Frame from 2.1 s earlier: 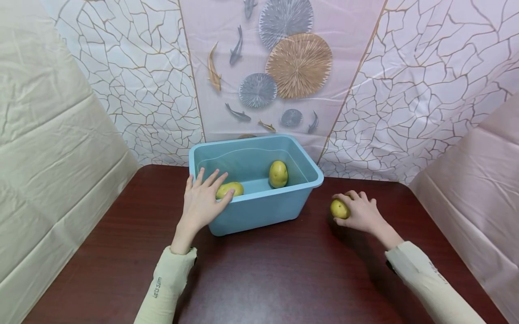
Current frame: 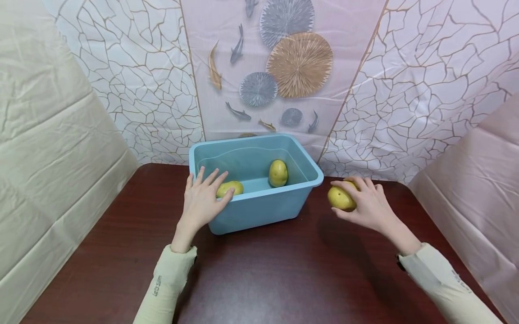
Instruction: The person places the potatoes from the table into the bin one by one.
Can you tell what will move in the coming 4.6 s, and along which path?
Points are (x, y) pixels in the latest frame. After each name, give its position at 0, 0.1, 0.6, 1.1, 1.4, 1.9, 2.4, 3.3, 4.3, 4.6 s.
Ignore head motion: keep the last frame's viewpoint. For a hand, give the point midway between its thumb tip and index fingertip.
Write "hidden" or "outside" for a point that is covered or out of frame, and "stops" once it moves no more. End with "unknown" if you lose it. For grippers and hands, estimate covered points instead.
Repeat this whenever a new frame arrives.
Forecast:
yellow potato: (343, 196) (342, 196) (338, 195) (331, 192) (325, 190) (318, 186) (312, 181) (300, 170) (289, 159) (285, 155)
right hand: (337, 196) (337, 196) (332, 195) (325, 192) (318, 193) (312, 188) (305, 183) (292, 172) (282, 161) (279, 157)

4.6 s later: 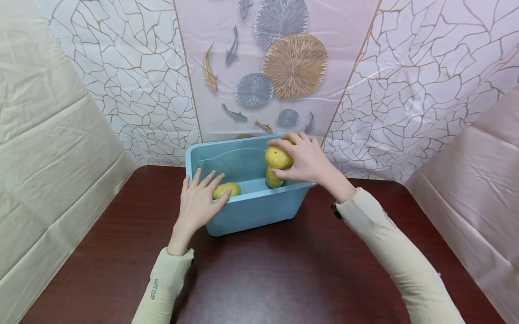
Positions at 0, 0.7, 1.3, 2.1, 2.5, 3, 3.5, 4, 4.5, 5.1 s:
yellow potato: (279, 156) (275, 152) (271, 149) (256, 185) stops
right hand: (275, 158) (270, 154) (267, 153) (265, 147) (268, 150) (272, 156) (281, 166) (289, 179) (294, 185) (303, 196)

